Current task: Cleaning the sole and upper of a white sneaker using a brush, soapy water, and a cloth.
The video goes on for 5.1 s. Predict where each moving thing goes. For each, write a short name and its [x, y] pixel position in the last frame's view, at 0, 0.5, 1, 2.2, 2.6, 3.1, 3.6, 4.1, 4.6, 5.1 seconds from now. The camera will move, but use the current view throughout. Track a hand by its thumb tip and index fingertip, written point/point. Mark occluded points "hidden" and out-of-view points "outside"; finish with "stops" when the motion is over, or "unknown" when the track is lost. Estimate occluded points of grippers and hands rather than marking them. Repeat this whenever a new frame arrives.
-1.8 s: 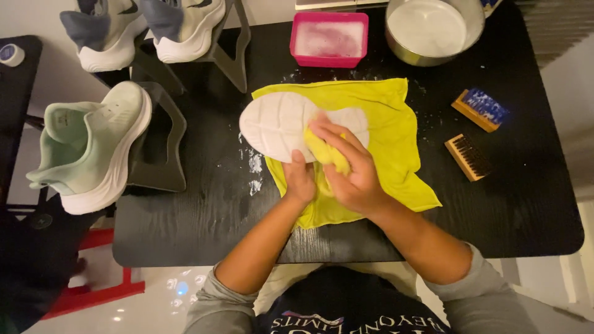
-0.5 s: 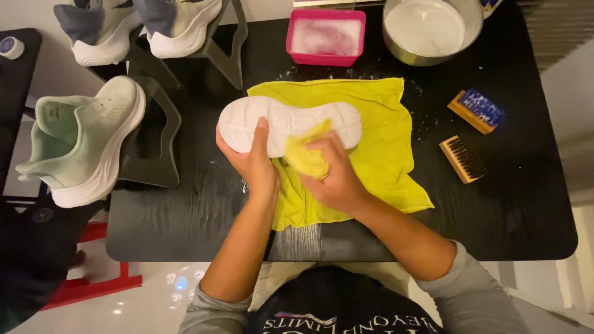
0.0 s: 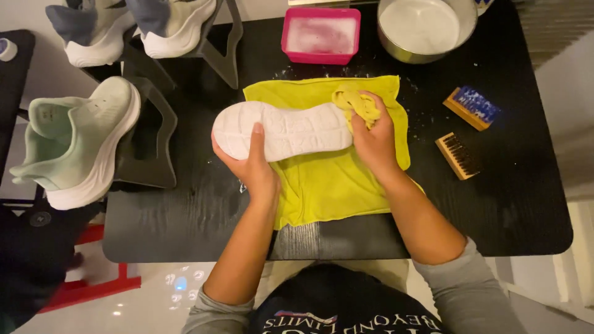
pale mint sneaker with white sole: [283, 131] [285, 134] [292, 137] [286, 140] [284, 145] [288, 136] [308, 114] [315, 114] [326, 111] [319, 108]
small crumpled yellow cloth: [356, 106] [342, 116] [314, 139] [392, 143] [471, 144] [535, 166] stops
left hand: [263, 124]/[213, 130] [276, 127]/[221, 132] [280, 131]/[226, 136] [259, 135]/[213, 142] [261, 145]/[212, 149] [253, 136]/[234, 122] [246, 111]/[252, 98] [265, 111]/[247, 97] [258, 118]/[248, 99] [293, 126]/[242, 98]
right hand: [355, 114]/[363, 94] [341, 132]/[342, 100] [317, 155]/[305, 129] [403, 148]/[403, 123] [489, 151]/[496, 127] [505, 157]/[524, 137] [374, 143]/[371, 84] [375, 140]/[369, 89] [390, 136]/[375, 91] [391, 106]/[382, 80]

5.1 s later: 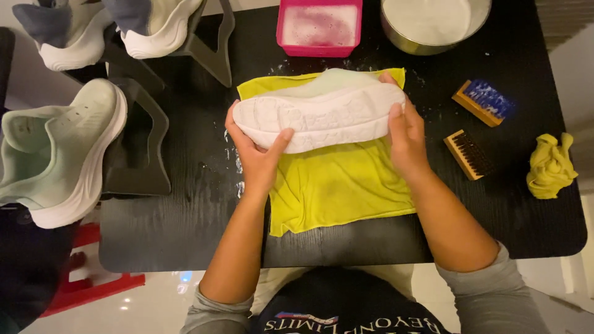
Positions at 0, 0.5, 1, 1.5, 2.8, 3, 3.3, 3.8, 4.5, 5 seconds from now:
pale mint sneaker with white sole: [318, 111] [319, 111] [318, 104] [326, 103] [331, 115] [328, 119] [309, 128] [309, 136] [358, 122] [339, 136]
left hand: [291, 131]/[234, 102] [304, 144]/[225, 98] [294, 140]/[229, 100] [259, 137]/[233, 93] [299, 143]/[253, 93] [317, 162]/[281, 100] [310, 155]/[287, 133] [308, 168]/[297, 159] [279, 138]/[296, 115] [279, 142]/[315, 124]
right hand: [397, 108]/[386, 79] [371, 118]/[390, 83] [366, 118]/[390, 84] [367, 128]/[404, 70] [355, 160]/[391, 143] [351, 159]/[365, 169] [341, 187]/[344, 194] [365, 233]/[360, 152] [350, 172]/[363, 121] [346, 148]/[366, 127]

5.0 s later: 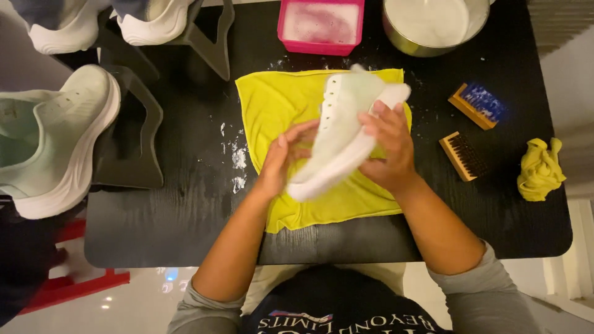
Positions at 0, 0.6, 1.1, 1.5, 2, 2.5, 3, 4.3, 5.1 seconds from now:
pale mint sneaker with white sole: [342, 132] [333, 120] [328, 123] [316, 120] [315, 119] [309, 120] [314, 120] stops
wooden brush with blue bristles: [477, 105] [477, 105] [477, 105] [477, 105] [477, 105] [481, 99] [464, 55] [419, 9] outside
left hand: [281, 134]/[318, 119] [316, 178]/[312, 114] [315, 170]/[310, 124] [313, 167]/[315, 123] [307, 170]/[312, 125] [302, 168]/[304, 131] [311, 149]/[305, 118] [316, 145]/[305, 115] [317, 146]/[306, 116]
right hand: [346, 144]/[369, 124] [339, 147]/[320, 141] [383, 116]/[390, 79] [460, 157]/[501, 126] [507, 138]/[545, 114] [488, 117]/[508, 101] [488, 44]/[499, 26] [411, 23]/[420, 2] outside

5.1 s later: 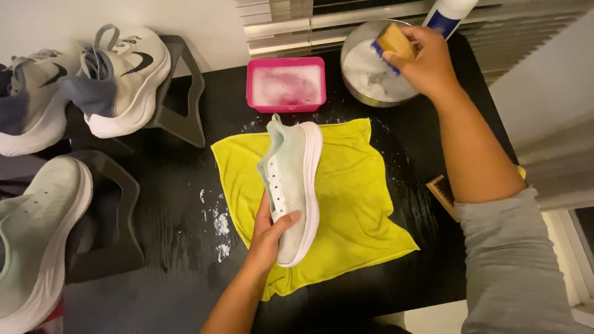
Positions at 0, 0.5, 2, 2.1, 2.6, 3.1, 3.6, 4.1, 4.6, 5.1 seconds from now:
wooden brush with blue bristles: [394, 46] [392, 50] [387, 59] [384, 58] [386, 57] [297, 69] [282, 81] [287, 69] [292, 66] [294, 67]
left hand: [296, 213]/[282, 179] [298, 213]/[283, 179] [279, 204]/[278, 178] [280, 204]/[279, 178] stops
right hand: [388, 57]/[395, 33] [385, 63]/[393, 32] [385, 72]/[393, 48] [383, 71]/[391, 47] [381, 73]/[388, 47] [302, 85]/[292, 55] [290, 94]/[281, 75] [287, 84]/[286, 53] [286, 84]/[288, 63] [297, 84]/[296, 55]

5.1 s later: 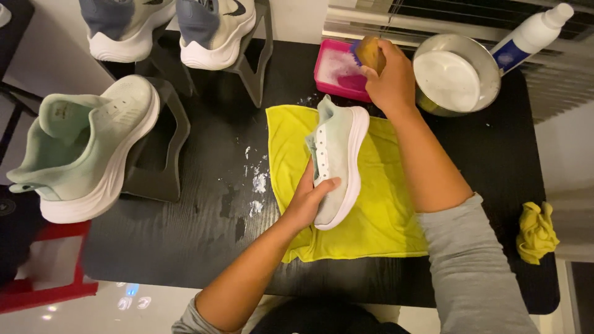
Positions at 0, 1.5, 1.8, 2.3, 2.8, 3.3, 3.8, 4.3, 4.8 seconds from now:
pale mint sneaker with white sole: [338, 162] [337, 162] [338, 163] [338, 165] [340, 170] [339, 170] [348, 180] [349, 181] [353, 186]
wooden brush with blue bristles: [368, 55] [378, 58] [385, 60] [423, 138] [418, 150] [429, 149] [430, 148] [424, 154] [389, 185]
left hand: [335, 178]/[329, 151] [335, 179]/[327, 152] [337, 180]/[327, 152] [340, 188]/[315, 151] [334, 181]/[321, 151] [337, 171]/[328, 151] [341, 178]/[340, 170] [343, 179]/[335, 181] [347, 182]/[345, 188]
right hand: [368, 70]/[376, 43] [366, 72]/[381, 44] [374, 70]/[393, 48] [430, 148]/[429, 121] [448, 150]/[435, 130] [464, 145]/[438, 130] [464, 142]/[443, 132] [454, 144]/[432, 138] [373, 202]/[379, 182]

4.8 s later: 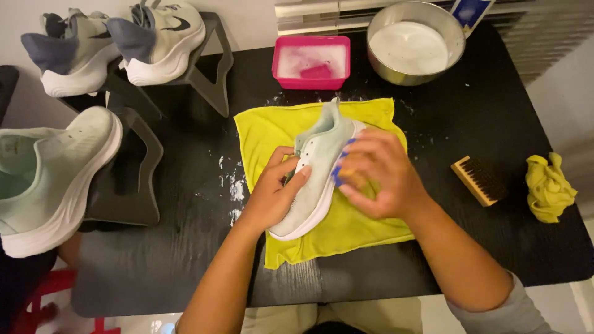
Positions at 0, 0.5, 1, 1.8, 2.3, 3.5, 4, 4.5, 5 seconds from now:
wooden brush with blue bristles: [353, 163] [373, 145] [363, 165] [355, 172] [379, 143] [357, 163] [359, 152] [384, 128] [361, 157]
left hand: [308, 169]/[311, 178] [307, 171]/[306, 183] [305, 168]/[309, 180] [304, 169]/[301, 185] stops
right hand: [339, 185]/[341, 162] [353, 160]/[359, 147] [346, 179]/[348, 165] [336, 185]/[336, 171] [358, 160]/[359, 144] [342, 189]/[347, 142] [346, 181]/[359, 133] [360, 156]/[380, 117] [345, 181]/[358, 136]

